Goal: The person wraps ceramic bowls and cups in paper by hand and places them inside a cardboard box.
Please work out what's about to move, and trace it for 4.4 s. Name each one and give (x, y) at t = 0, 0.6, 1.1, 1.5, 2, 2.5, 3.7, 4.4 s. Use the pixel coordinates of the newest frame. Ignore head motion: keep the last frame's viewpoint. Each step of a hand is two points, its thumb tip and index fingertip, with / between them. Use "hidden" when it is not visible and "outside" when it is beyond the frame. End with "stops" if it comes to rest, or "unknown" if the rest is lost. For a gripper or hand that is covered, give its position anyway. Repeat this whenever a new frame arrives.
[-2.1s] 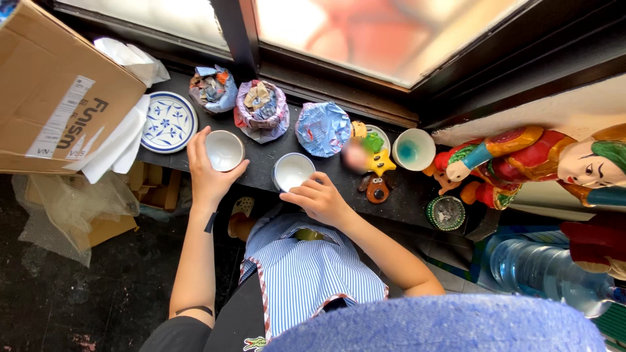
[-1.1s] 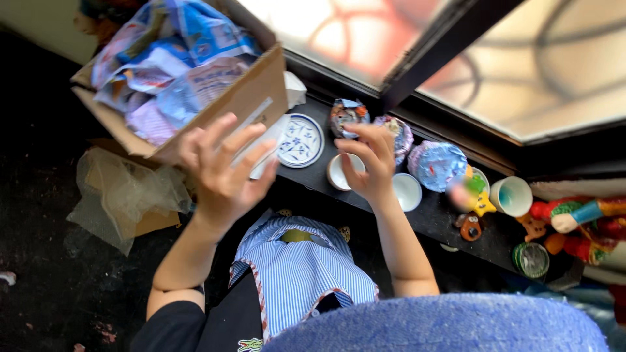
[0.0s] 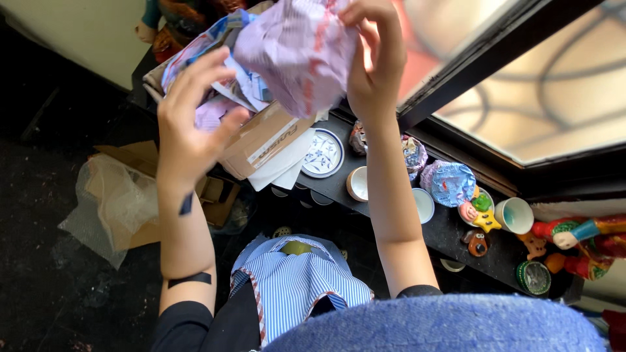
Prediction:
brown ceramic cup with white interior: (360, 184) (360, 184) (360, 184) (394, 175) (423, 185) (383, 193) (390, 189) (392, 187)
lilac sheet of newspaper: (296, 54) (360, 172) (363, 206) (311, 191) (322, 184) (353, 210) (369, 199) (376, 190)
left hand: (252, 114)/(230, 72) (342, 181)/(327, 146) (326, 188)/(337, 179) (279, 173)/(281, 173) (286, 175)/(285, 172) (330, 185)/(334, 175) (343, 223)/(350, 215) (350, 193)/(345, 192)
right hand: (351, 37)/(354, 25) (387, 178)/(391, 177) (397, 200)/(400, 195) (374, 207)/(381, 197) (386, 222)/(396, 218) (358, 225)/(358, 218) (355, 223)/(359, 217) (362, 234)/(369, 215)

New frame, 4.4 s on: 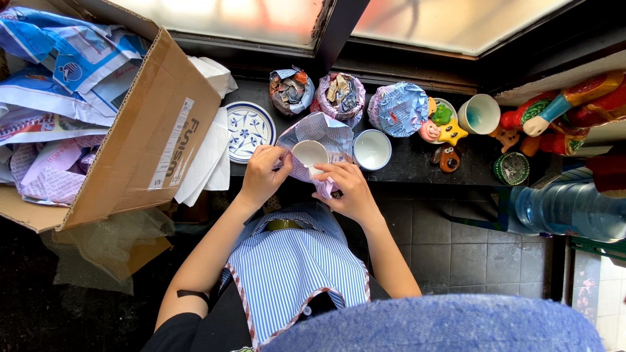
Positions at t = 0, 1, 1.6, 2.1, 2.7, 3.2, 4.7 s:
left hand: (291, 159)/(285, 159) (306, 179)/(312, 164) (306, 177)/(306, 169) (308, 181)/(304, 172) (307, 181)/(306, 172) (308, 181)/(306, 170) (305, 177)/(300, 168)
right hand: (316, 198)/(317, 177) (316, 172)/(336, 142) (321, 180)/(316, 165) (321, 176)/(321, 178) (336, 194)/(330, 167) (314, 179)/(317, 172) (311, 182)/(312, 168)

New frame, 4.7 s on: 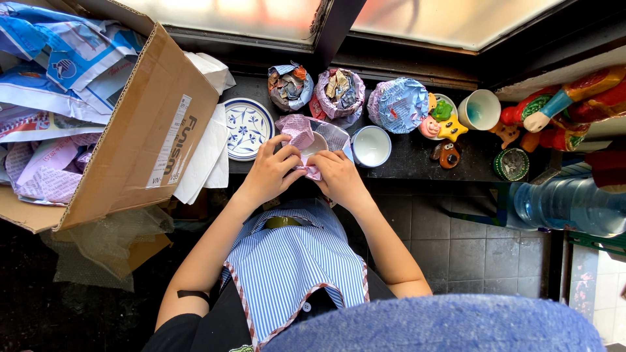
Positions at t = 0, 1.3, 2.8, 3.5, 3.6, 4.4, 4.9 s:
right hand: (310, 178)/(311, 164) (309, 172)/(313, 166) (316, 177)/(321, 175) (307, 171)/(313, 161) stops

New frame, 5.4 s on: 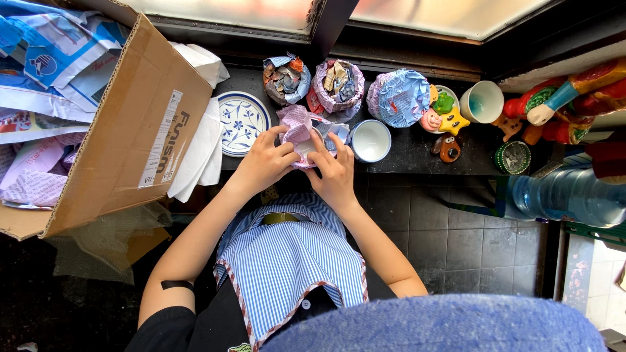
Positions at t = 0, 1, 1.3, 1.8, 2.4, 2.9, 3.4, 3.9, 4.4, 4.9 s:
brown ceramic cup with white interior: (306, 147) (306, 146) (306, 148) (302, 151) (305, 150) (304, 149) (302, 147) (294, 147) (295, 149) (286, 151)
lilac sheet of newspaper: (309, 132) (306, 132) (307, 132) (308, 136) (312, 137) (306, 127) (302, 133) (298, 135) (301, 138) (293, 136)
left hand: (292, 166)/(296, 157) (302, 169)/(301, 164) (307, 176)/(305, 161) (292, 139)/(285, 131) (302, 138)/(306, 127) (310, 151)/(313, 140) (302, 173)/(303, 160) (285, 171)/(286, 161) (280, 173)/(296, 161) (297, 175)/(291, 162)
right hand: (305, 167)/(314, 161) (312, 169)/(314, 159) (313, 168)/(316, 162) (314, 169)/(315, 163) (317, 168)/(316, 161) (312, 169)/(313, 160) (313, 168)/(313, 160) (310, 170)/(311, 150) (323, 165)/(324, 162) (300, 151)/(307, 142)

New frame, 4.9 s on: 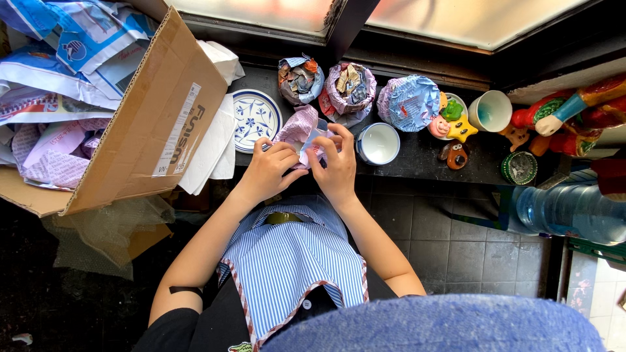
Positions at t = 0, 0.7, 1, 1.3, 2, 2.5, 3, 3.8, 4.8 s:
lilac sheet of newspaper: (303, 135) (306, 133) (303, 134) (303, 134) (305, 132) (304, 130) (309, 143) (308, 139) (314, 151)
left hand: (304, 174)/(299, 161) (305, 166)/(299, 161) (293, 170)/(295, 161) (296, 168)/(298, 159) (293, 167)/(299, 159) (310, 164)/(306, 156) (303, 170)/(308, 156) stops
right hand: (309, 150)/(316, 141) (309, 163)/(310, 156) (310, 167)/(307, 159) (309, 167)/(305, 158) (310, 166)/(311, 155) (316, 165)/(309, 152) (326, 175)/(322, 166) (313, 153)/(314, 150) (364, 151)/(361, 149)

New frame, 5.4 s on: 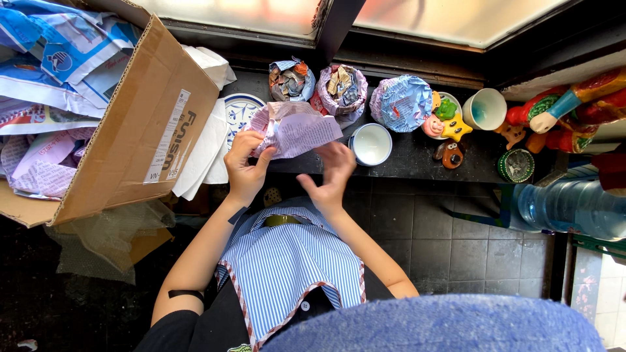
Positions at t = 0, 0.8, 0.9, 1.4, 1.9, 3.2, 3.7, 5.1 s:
lilac sheet of newspaper: (295, 130) (313, 153) (313, 152) (317, 137) (317, 139) (311, 138) (304, 150) (301, 156)
left hand: (277, 148)/(268, 145) (287, 171)/(291, 163) (287, 171)/(292, 164) (294, 158)/(300, 153) (303, 170)/(297, 154) (312, 172)/(307, 152) (297, 142)/(302, 124) (299, 140)/(291, 135)
right hand: (300, 176)/(340, 146) (304, 163)/(321, 132) (303, 165)/(313, 141) (317, 147)/(314, 139) (320, 145)/(314, 136) (317, 146)/(320, 136) (313, 142)/(314, 129) (301, 156)/(306, 129)

